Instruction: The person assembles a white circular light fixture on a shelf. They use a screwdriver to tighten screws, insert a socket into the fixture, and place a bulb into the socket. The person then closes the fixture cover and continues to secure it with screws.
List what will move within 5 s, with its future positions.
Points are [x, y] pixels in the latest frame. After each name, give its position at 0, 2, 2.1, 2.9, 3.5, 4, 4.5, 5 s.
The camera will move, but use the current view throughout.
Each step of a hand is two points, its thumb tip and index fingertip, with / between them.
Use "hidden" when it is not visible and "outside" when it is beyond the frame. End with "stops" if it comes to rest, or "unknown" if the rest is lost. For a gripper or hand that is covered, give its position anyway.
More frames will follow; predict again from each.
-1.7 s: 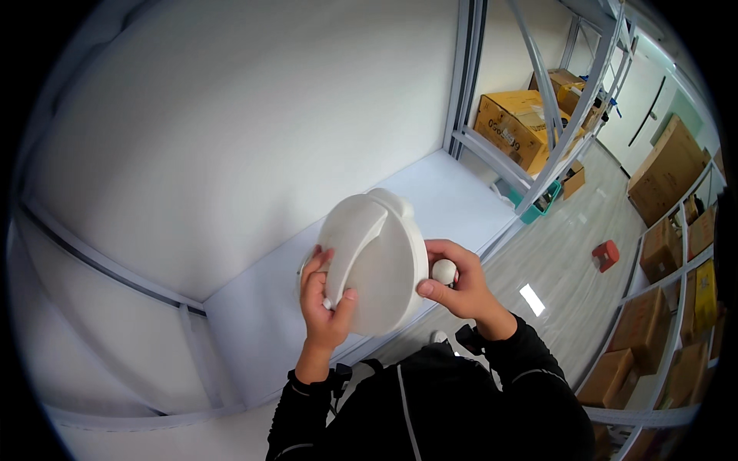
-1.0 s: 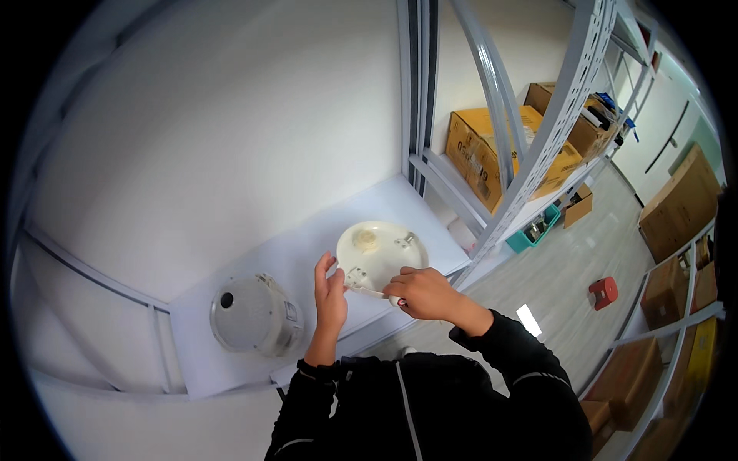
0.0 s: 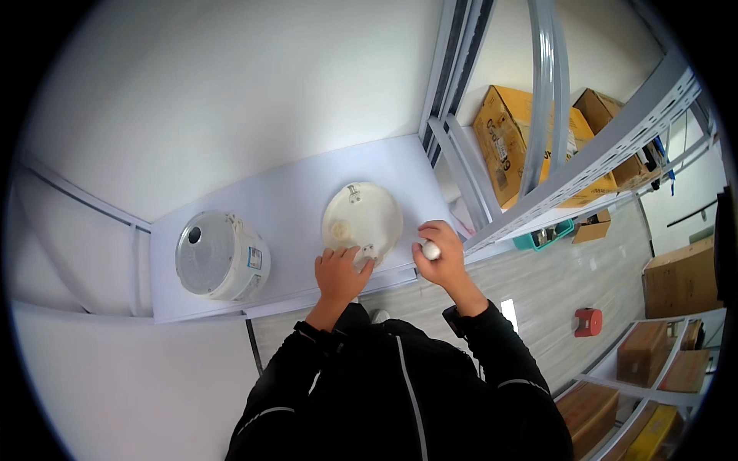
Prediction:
red, black and white screwdriver: [428, 249] [434, 259] [434, 259] [441, 260] [438, 257] [430, 251] [412, 246] [383, 252]
small cream cylindrical socket: [339, 230] [339, 245] [340, 245] [388, 236] [417, 236] [384, 227] [372, 239] [352, 238]
thin pale sealing ring: hidden hidden hidden hidden [418, 241] [428, 230] [425, 234] [422, 237]
left hand: [368, 264]/[359, 252] [351, 254]/[346, 233] [350, 254]/[346, 234] [396, 248]/[392, 222] [415, 247]/[412, 226] [385, 235]/[375, 220] [373, 248]/[366, 230] [356, 246]/[348, 228]
right hand: [414, 245]/[419, 233] [435, 238]/[441, 238] [434, 239]/[441, 238] [431, 246]/[436, 243] [424, 252]/[426, 244] [430, 247]/[429, 239] [407, 249]/[410, 235] [374, 261]/[380, 229]

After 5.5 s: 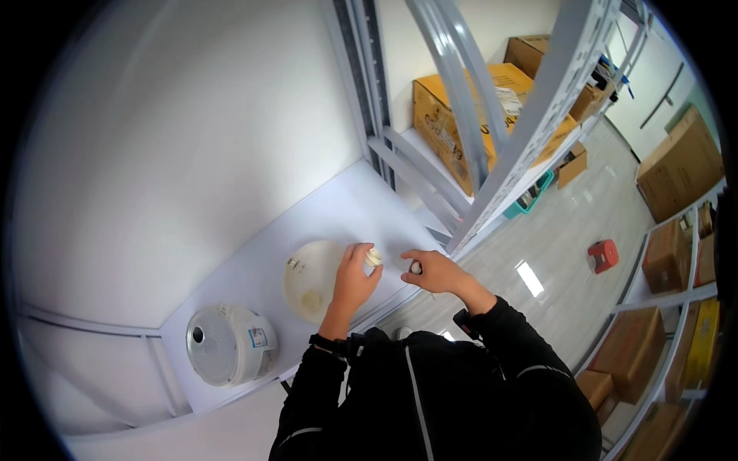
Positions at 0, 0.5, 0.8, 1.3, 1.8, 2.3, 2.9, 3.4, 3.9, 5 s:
red, black and white screwdriver: [415, 269] [440, 278] [440, 283] [421, 259] [367, 281] [359, 285] [356, 290] [348, 293] [343, 296] [333, 305]
small cream cylindrical socket: [372, 257] [389, 252] [383, 250] stops
left hand: [379, 266]/[371, 246] [387, 261]/[385, 244] [385, 259]/[379, 239] [344, 290]/[342, 281] [353, 301]/[350, 289] [353, 304]/[352, 293] stops
right hand: [404, 280]/[404, 260] [431, 287]/[434, 270] [432, 293]/[433, 275] [414, 270]/[409, 231] [366, 294]/[361, 272] [358, 294]/[356, 274] [354, 301]/[355, 279] [347, 302]/[348, 280] [347, 303]/[346, 283] [331, 310]/[326, 287]

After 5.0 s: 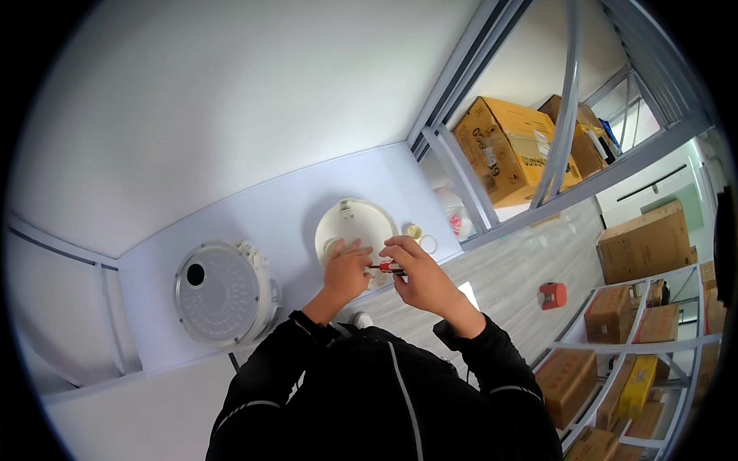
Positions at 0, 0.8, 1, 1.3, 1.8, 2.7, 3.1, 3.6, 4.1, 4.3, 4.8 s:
red, black and white screwdriver: [389, 267] [386, 263] [389, 263] [386, 264] [377, 264] [388, 256] [437, 247] [505, 249] [529, 250] [523, 244] [482, 254]
left hand: [368, 274]/[369, 267] [368, 271]/[367, 266] [367, 271]/[365, 267] [367, 271]/[366, 266] [368, 270]/[370, 254] [365, 264]/[363, 255] [375, 257]/[374, 254] [420, 248]/[423, 243] [421, 246]/[422, 235] [392, 254]/[394, 244] [343, 271]/[345, 261]
right hand: [383, 273]/[386, 248] [387, 269]/[391, 251] [391, 267]/[396, 254] [395, 269]/[395, 259] [380, 274]/[382, 253] [395, 269]/[383, 251] [439, 260]/[434, 239] [509, 265]/[509, 243] [534, 260]/[533, 244] [521, 259]/[526, 241] [476, 266]/[481, 249]

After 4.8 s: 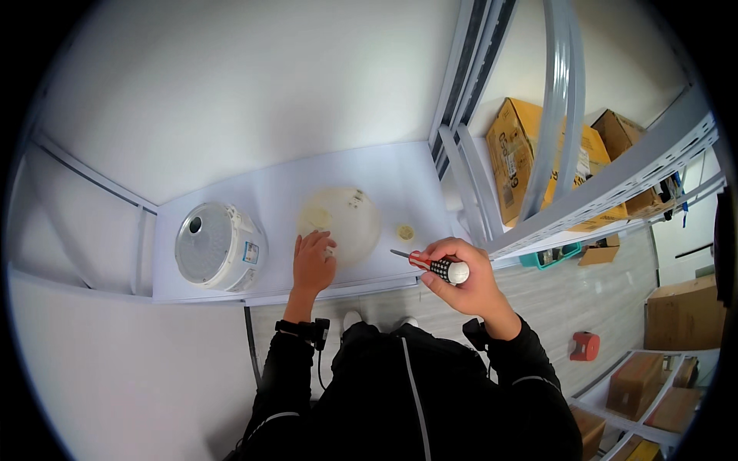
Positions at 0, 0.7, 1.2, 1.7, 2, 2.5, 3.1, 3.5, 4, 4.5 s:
red, black and white screwdriver: [432, 265] [360, 257] [367, 252] [369, 246] [371, 243] [365, 248] [356, 248] [360, 246] [365, 248] [357, 248]
left hand: [327, 256]/[332, 247] [354, 274]/[355, 248] [357, 272]/[361, 246] [356, 271]/[362, 244] [356, 271]/[362, 245] [358, 272]/[362, 246] [355, 257]/[363, 244] stops
right hand: [423, 277]/[431, 259] [359, 264]/[367, 248] [363, 256]/[373, 243] [364, 252]/[375, 241] [364, 240]/[385, 234] [371, 257]/[377, 241] [355, 248]/[365, 242] [355, 246]/[366, 236] [368, 253]/[378, 241] [356, 257]/[359, 238]

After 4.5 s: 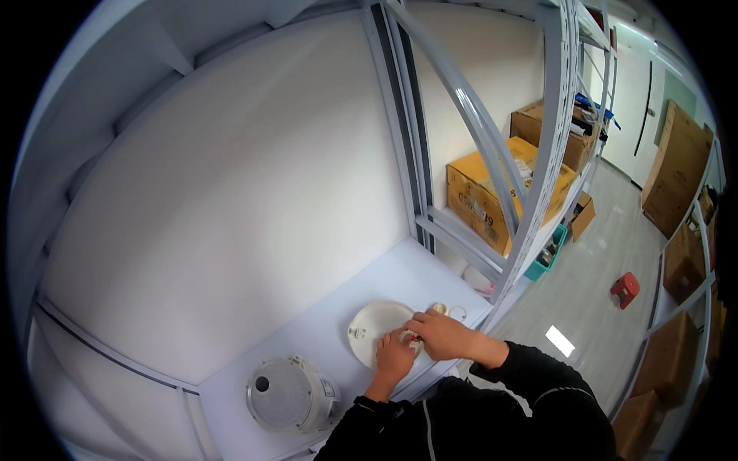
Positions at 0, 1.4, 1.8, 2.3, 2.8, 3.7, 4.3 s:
red, black and white screwdriver: [414, 337] [418, 331] [430, 324] [496, 294] [553, 281] [524, 286] [462, 313]
left hand: [413, 350]/[410, 337] [406, 348]/[404, 342] [409, 346]/[406, 341] [441, 334]/[440, 331] [451, 320]/[450, 319] [422, 332]/[397, 332] [412, 345]/[382, 341]
right hand: [417, 343]/[411, 328] [417, 333]/[414, 315] [428, 323]/[428, 308] [498, 285]/[502, 274] [559, 275]/[559, 264] [528, 281]/[527, 269] [467, 310]/[463, 297]

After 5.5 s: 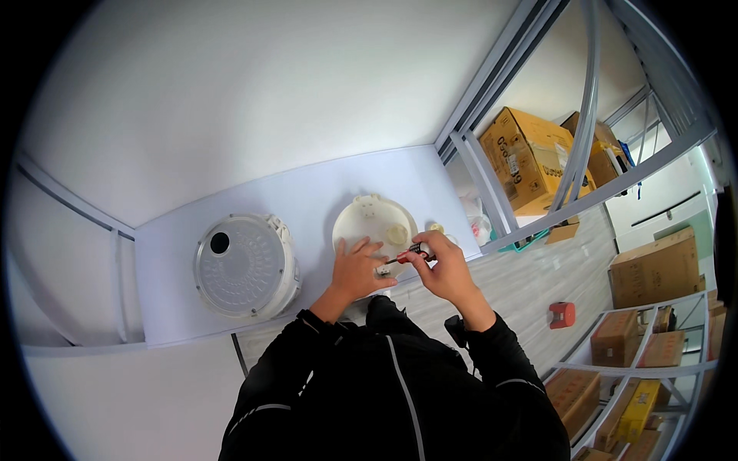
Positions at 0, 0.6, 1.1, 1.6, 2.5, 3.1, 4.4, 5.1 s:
right hand: [408, 256]/[416, 240] [421, 268]/[417, 250] [414, 259]/[422, 251] [419, 258]/[421, 245] [408, 262]/[411, 244] [414, 254]/[415, 240] [423, 259]/[421, 238] [409, 250]/[409, 225]

